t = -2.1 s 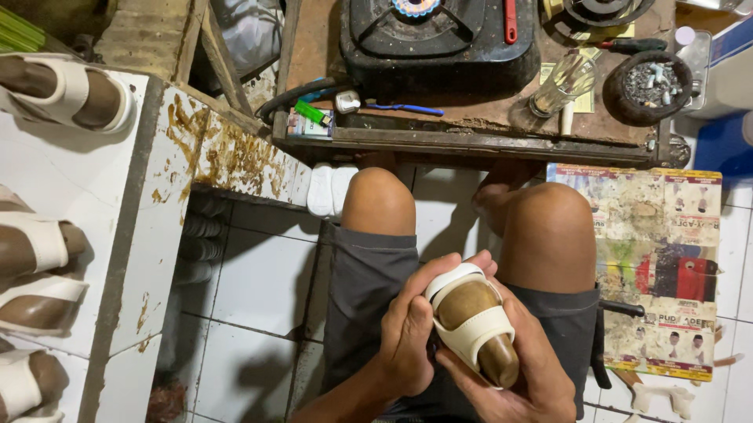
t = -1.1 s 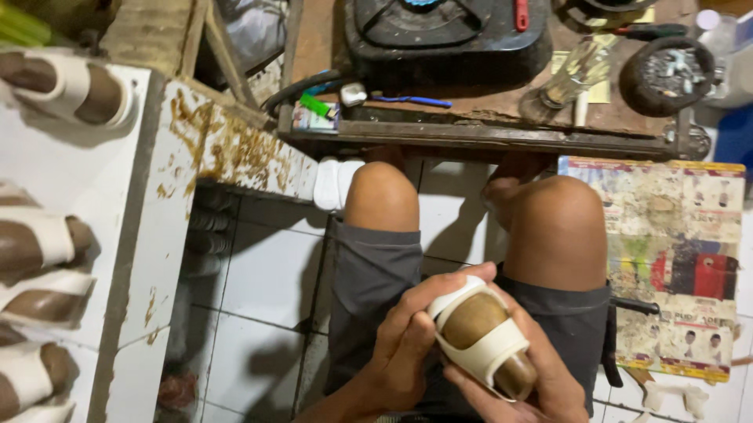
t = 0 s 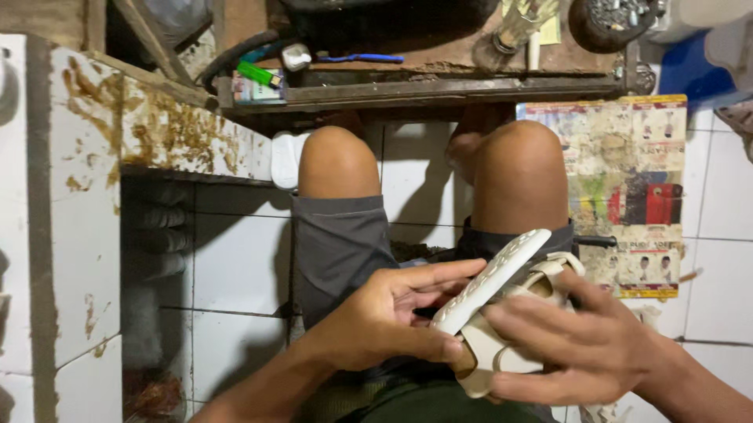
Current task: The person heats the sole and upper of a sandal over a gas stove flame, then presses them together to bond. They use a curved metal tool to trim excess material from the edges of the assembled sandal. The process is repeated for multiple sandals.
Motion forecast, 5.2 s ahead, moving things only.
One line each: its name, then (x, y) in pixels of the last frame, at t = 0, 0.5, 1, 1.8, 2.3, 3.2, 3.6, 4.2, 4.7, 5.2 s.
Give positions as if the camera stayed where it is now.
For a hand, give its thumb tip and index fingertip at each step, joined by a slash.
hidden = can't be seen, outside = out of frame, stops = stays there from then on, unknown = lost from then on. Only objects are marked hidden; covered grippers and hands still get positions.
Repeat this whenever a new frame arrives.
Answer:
cream sandal with white sole on a shoe last: (506, 315) (482, 370) (471, 372) (470, 378) (468, 206) (472, 175) (441, 256) (455, 296) (455, 278) (527, 306)
left hand: (450, 349)/(478, 269) (434, 321)/(476, 310) (430, 329)/(463, 324) (463, 380)/(466, 333) (484, 239)/(457, 148) (492, 192)/(480, 137) (409, 232)/(437, 182) (470, 317)/(465, 247) (482, 294)/(462, 228) (485, 273)/(497, 250)
right hand: (512, 369)/(496, 312) (503, 382)/(516, 326) (487, 378)/(504, 332) (490, 388)/(507, 299) (460, 285)/(495, 228) (504, 207)/(495, 186) (458, 327)/(473, 251) (495, 294)/(489, 251) (502, 296)/(501, 247) (590, 321)/(532, 240)

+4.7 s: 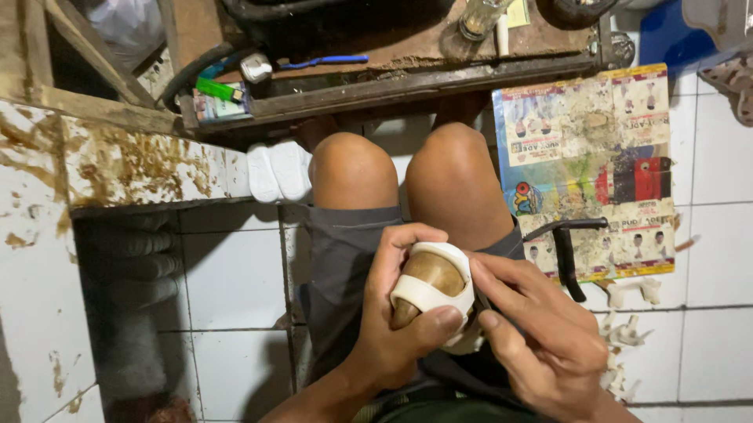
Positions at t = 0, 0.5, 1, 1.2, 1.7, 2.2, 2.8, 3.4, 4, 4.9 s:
cream sandal with white sole on a shoe last: (433, 296) (512, 315) (500, 320) (493, 321) (501, 330) (424, 269) (425, 266) (418, 251) (425, 252) (453, 351)
dark curved metal cobbler's hammer: (565, 240) (565, 240) (565, 240) (565, 240) (565, 240) (562, 235) (552, 227) (552, 256) (563, 292) (586, 294)
left hand: (459, 314)/(437, 240) (464, 287)/(477, 258) (463, 299)/(470, 262) (453, 299)/(466, 262) (453, 309)/(463, 269) (396, 257)/(405, 203) (415, 254)/(431, 212) (411, 243)/(424, 206) (405, 226)/(421, 193) (465, 379)/(471, 318)
right hand: (484, 310)/(477, 260) (577, 330)/(516, 238) (549, 342)/(506, 248) (539, 345)/(498, 251) (552, 358)/(503, 253) (542, 238)/(568, 198) (509, 235)/(478, 229) (495, 278)/(473, 264) (520, 307)/(486, 294) (560, 294)/(504, 289)

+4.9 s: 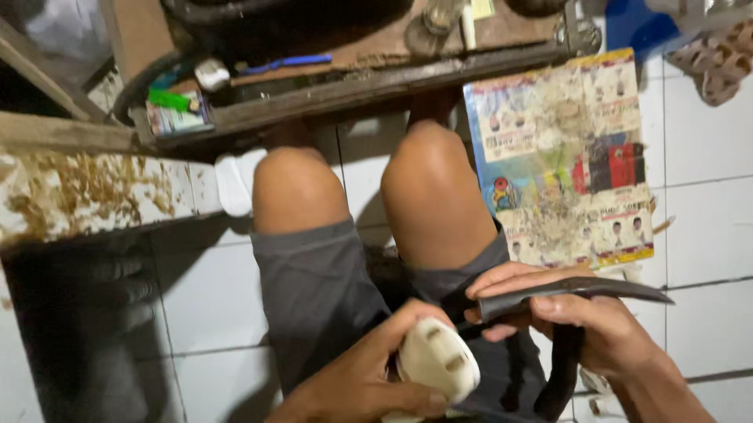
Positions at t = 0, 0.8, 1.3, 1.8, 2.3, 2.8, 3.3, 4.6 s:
cream sandal with white sole on a shoe last: (437, 367) (409, 291) (403, 289) (400, 278) (399, 274) (396, 269) (395, 260) (402, 272)
dark curved metal cobbler's hammer: (569, 297) (509, 192) (528, 263) (544, 285) (542, 301) (546, 310) (533, 275) (526, 249)
left hand: (450, 397)/(454, 328) (434, 290)/(429, 261) (397, 255)/(414, 250) (391, 238)/(411, 235) (383, 229)/(414, 237) (402, 241)/(407, 225) (404, 241)/(404, 224) (417, 255)/(413, 235)
right hand: (543, 298)/(486, 294) (492, 239)/(450, 241) (486, 292)/(459, 277) (499, 303)/(473, 288) (504, 323)/(473, 308) (487, 321)/(470, 299) (486, 297)/(461, 281) (490, 269)/(461, 254)

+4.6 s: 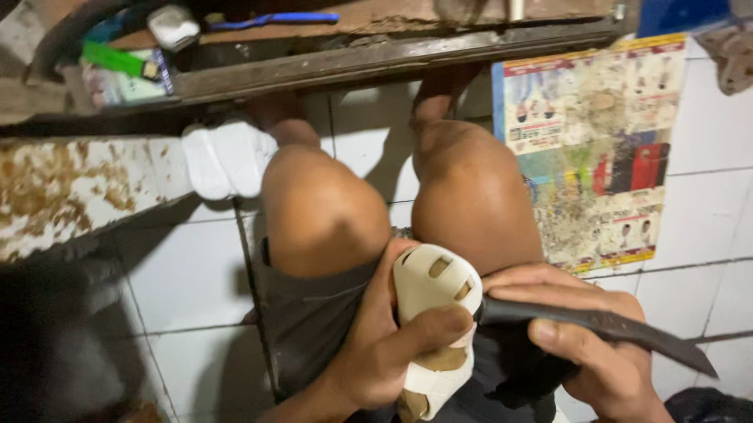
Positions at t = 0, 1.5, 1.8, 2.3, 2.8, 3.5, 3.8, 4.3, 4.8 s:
cream sandal with white sole on a shoe last: (435, 329) (466, 315) (469, 322) (486, 333) outside (425, 283) (427, 291) (425, 283) (429, 282)
dark curved metal cobbler's hammer: (598, 327) (635, 268) (645, 293) (653, 253) (685, 268) (618, 388) (605, 372) (610, 359) (616, 357)
left hand: (460, 318)/(444, 275) (494, 349)/(460, 299) (495, 357)/(462, 302) (500, 360)/(476, 303) outside/(465, 340) (444, 269)/(379, 218) (458, 289)/(358, 223) (471, 293)/(367, 231) (472, 291)/(380, 216)
right hand: (541, 333)/(498, 298) (567, 313)/(516, 291) (575, 327)/(528, 306) (564, 322)/(525, 313) (639, 294)/(576, 267) (567, 366)/(530, 316) (549, 357)/(517, 317) (548, 349)/(512, 316) (530, 339)/(511, 304)

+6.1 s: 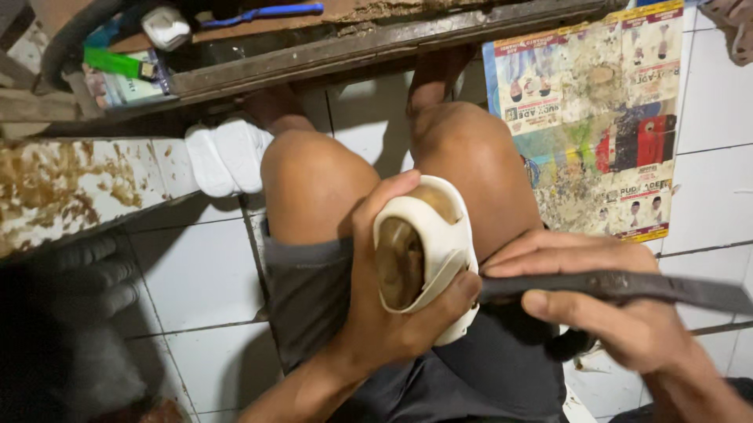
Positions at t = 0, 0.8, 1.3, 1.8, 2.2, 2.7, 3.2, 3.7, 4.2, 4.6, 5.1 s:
cream sandal with white sole on a shoe last: (426, 258) (417, 289) (412, 290) (416, 292) (408, 283) (414, 290) (430, 320) (505, 327) (526, 373) (514, 399) (505, 386)
dark curved metal cobbler's hammer: (609, 288) (585, 305) (564, 284) (591, 324) (572, 305) (564, 262) (629, 213) (597, 223) stops
left hand: (470, 282)/(406, 184) (404, 281)/(414, 211) (415, 281)/(425, 214) (407, 286)/(418, 219) (412, 281)/(417, 218) (425, 303)/(434, 236) (451, 389)/(438, 231) outside/(514, 243) outside/(541, 286) outside/(552, 362) outside/(529, 325)
right hand: (538, 305)/(502, 279) (517, 315)/(488, 289) (508, 303)/(477, 278) (529, 336)/(502, 303) (510, 323)/(483, 294) (502, 297)/(474, 272) (592, 207)/(562, 193) (533, 218)/(556, 163) outside/(619, 265) outside/(508, 298) outside/(494, 296)

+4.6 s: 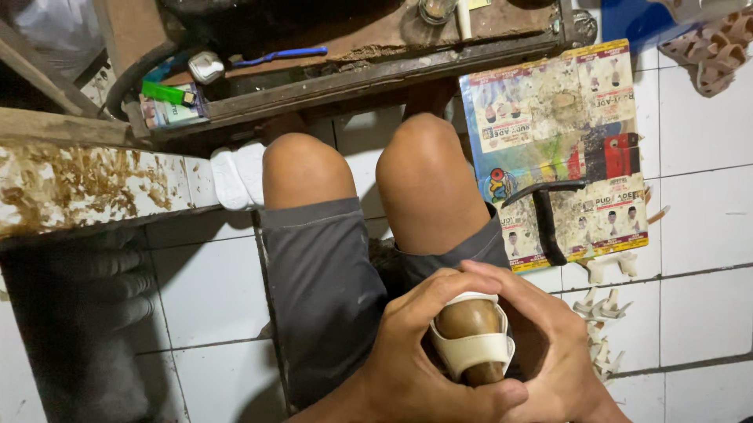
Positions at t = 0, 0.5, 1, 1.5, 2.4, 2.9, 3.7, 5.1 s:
cream sandal with white sole on a shoe last: (471, 336) (465, 328) (499, 333) (451, 284) (390, 242) (382, 238) (402, 277) (471, 312)
dark curved metal cobbler's hammer: (542, 204) (542, 204) (542, 204) (542, 204) (548, 263) (534, 247) (570, 209) (549, 232)
left hand: (515, 394)/(493, 292) (508, 386)/(481, 271) (522, 383)/(476, 217) (457, 347)/(441, 197) (381, 241)/(360, 183) (384, 250)/(349, 183) (404, 267)/(377, 227) (481, 326)/(442, 261)
right hand: (483, 394)/(474, 266) (468, 377)/(464, 268) (492, 409)/(464, 294) (501, 272)/(494, 198) (518, 264)/(482, 261) (479, 279)/(454, 271) (543, 200)/(521, 182) (498, 388)/(500, 275)

